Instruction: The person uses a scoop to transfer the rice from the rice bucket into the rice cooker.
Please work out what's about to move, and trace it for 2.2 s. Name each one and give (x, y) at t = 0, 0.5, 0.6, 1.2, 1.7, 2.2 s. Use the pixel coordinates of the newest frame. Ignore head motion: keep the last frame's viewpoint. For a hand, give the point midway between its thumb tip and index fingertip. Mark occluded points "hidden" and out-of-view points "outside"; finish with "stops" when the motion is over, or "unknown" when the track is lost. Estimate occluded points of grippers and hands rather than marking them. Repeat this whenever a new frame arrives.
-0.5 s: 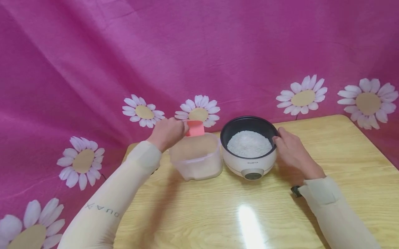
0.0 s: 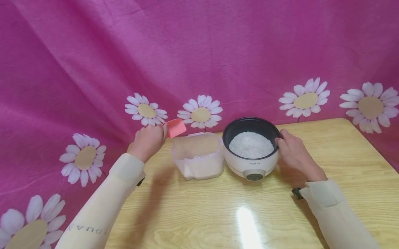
pink plastic scoop: (176, 128) (156, 144) (155, 151) (154, 169) (155, 173) (157, 175)
left hand: (167, 133) (156, 153) (155, 159) (154, 175) (156, 186) (160, 188)

